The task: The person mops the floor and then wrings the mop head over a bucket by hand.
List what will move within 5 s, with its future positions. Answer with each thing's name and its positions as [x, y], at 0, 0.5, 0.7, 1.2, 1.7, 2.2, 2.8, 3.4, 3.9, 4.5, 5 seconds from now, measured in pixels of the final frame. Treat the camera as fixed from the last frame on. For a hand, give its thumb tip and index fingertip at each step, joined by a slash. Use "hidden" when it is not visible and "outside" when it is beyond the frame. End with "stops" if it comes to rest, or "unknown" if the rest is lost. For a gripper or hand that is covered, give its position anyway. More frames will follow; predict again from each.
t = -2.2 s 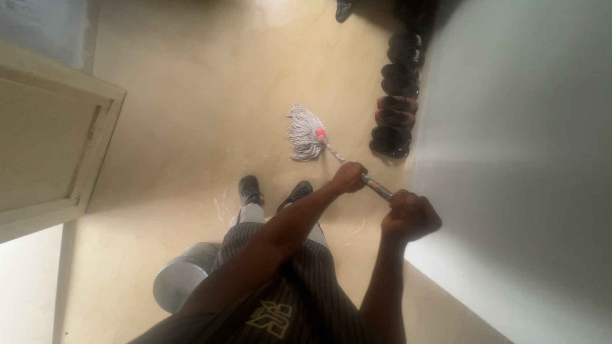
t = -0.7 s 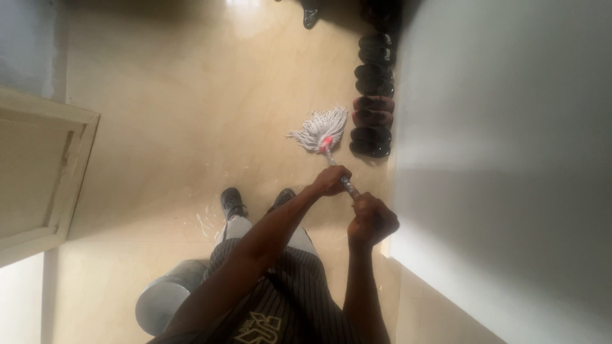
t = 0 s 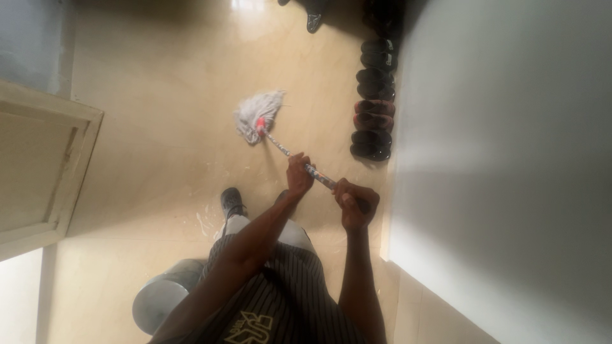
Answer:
string mop with floral handle: [289, 154] [329, 152] [326, 158] [298, 175] [287, 177] [282, 177] [278, 189] [231, 231] [136, 312] outside [129, 329]
left hand: [314, 167]/[309, 165] [344, 169]/[340, 166] [345, 177]/[340, 175] [299, 171]/[296, 172] [290, 173]/[287, 174] [265, 166]/[258, 167] [245, 194]/[242, 190] [191, 241]/[187, 244] [107, 322]/[108, 328] outside [124, 340]/[126, 338]
right hand: [349, 194]/[346, 199] [353, 202]/[348, 205] [378, 200]/[373, 218] [384, 200]/[384, 224] [291, 174]/[284, 175] [304, 174]/[301, 183] [244, 191]/[242, 193] [193, 246]/[196, 254] outside outside outside

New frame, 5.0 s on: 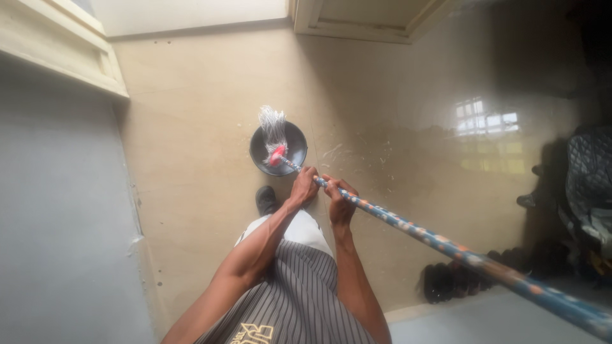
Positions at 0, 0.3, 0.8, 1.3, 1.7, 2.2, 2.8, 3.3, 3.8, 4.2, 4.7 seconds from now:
string mop with floral handle: [356, 201] [353, 198] [352, 184] [345, 167] [347, 182] [352, 175] [351, 176] [338, 183] [343, 186] [343, 185] [337, 199]
right hand: [332, 182]/[325, 184] [332, 181]/[327, 178] [336, 167]/[331, 164] [328, 154]/[324, 158] [342, 166]/[336, 164] [341, 157]/[337, 160] [337, 157]/[335, 158] [323, 164]/[324, 160] [330, 176]/[326, 175] [346, 172]/[339, 173] [357, 201]/[349, 200]

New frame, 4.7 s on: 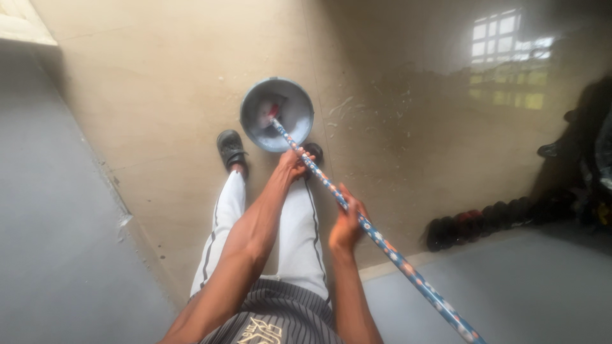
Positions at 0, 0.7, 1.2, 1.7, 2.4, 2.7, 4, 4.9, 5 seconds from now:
string mop with floral handle: [330, 186] [325, 186] [317, 195] [300, 178] [290, 197] [281, 206] [254, 219] [263, 221] [262, 219]
left hand: [303, 146]/[306, 147] [291, 142]/[295, 145] [288, 143]/[293, 148] [296, 163]/[298, 163] [262, 112]/[278, 115] [251, 119]/[268, 118] [235, 144]/[250, 133] [246, 140]/[266, 136] [245, 140]/[267, 135]
right hand: [354, 200]/[344, 196] [308, 156]/[302, 155] [283, 169]/[279, 169] [284, 145]/[284, 140] [276, 153]/[274, 152] [269, 164]/[266, 162] [272, 110]/[250, 109] [265, 102]/[262, 104] [275, 101]/[256, 107]

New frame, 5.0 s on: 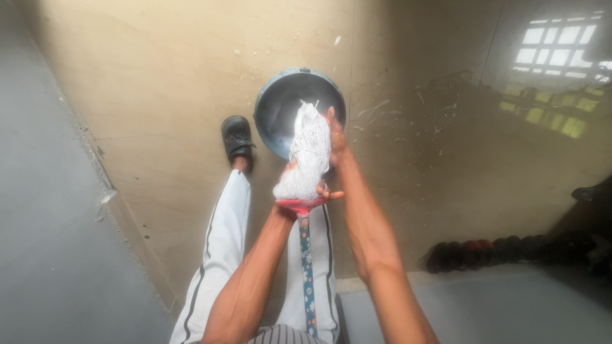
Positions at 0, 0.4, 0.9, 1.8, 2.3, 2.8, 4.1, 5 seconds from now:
string mop with floral handle: [307, 253] [305, 256] [312, 243] [313, 236] [308, 246] [321, 246] [322, 229] [322, 227]
left hand: [296, 159]/[325, 158] [292, 162]/[322, 162] [304, 146]/[321, 150] [312, 140]/[322, 145] [288, 143]/[331, 153] [318, 164]/[337, 163] [325, 145]/[328, 150] [325, 146]/[326, 150]
right hand: [332, 107]/[303, 109] [341, 119]/[315, 107] [305, 109]/[308, 104] [303, 100]/[308, 93] [333, 120]/[301, 87] [325, 117]/[320, 117] [309, 109]/[313, 104] [311, 109]/[315, 108]

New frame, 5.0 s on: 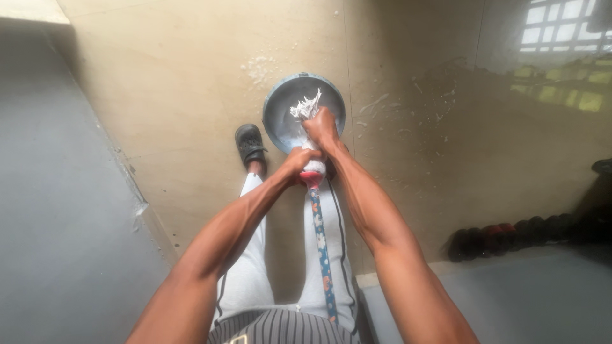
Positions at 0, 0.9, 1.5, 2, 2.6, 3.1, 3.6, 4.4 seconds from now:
string mop with floral handle: [320, 237] [309, 253] [314, 256] [309, 254] [307, 257] [305, 257] [311, 255] [317, 246]
left hand: [320, 156]/[322, 159] [305, 149]/[327, 166] [326, 163]/[329, 170] [322, 161]/[323, 163] [309, 152]/[329, 172] [302, 158]/[323, 167] [322, 162]/[327, 166] [331, 160]/[327, 158]
right hand: [305, 121]/[310, 119] [340, 109]/[304, 102] [307, 114]/[308, 125] [308, 115]/[311, 132] [319, 115]/[302, 110] [310, 117]/[308, 123] [302, 113]/[309, 136] [302, 118]/[308, 133]

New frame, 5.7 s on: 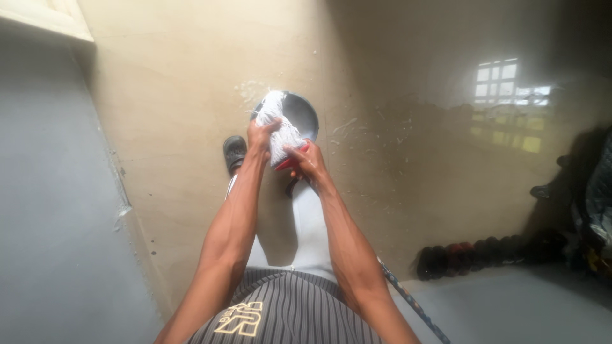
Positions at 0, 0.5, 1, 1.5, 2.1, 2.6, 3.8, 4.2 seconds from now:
string mop with floral handle: [295, 156] [292, 151] [284, 130] [307, 115] [364, 214] [398, 239] [434, 298] [454, 334]
left hand: [280, 122]/[276, 116] [266, 102]/[264, 91] [255, 75]/[250, 64] [292, 96]/[286, 81] [330, 106]/[332, 99] [355, 121]/[356, 116] [403, 219]/[401, 215] [428, 242]/[427, 237]
right hand: [284, 146]/[288, 146] [285, 141]/[288, 144] [280, 120]/[282, 129] [296, 102]/[293, 110] [333, 97]/[347, 102] [367, 149]/[352, 145] [436, 245]/[427, 242] [484, 309]/[474, 309]

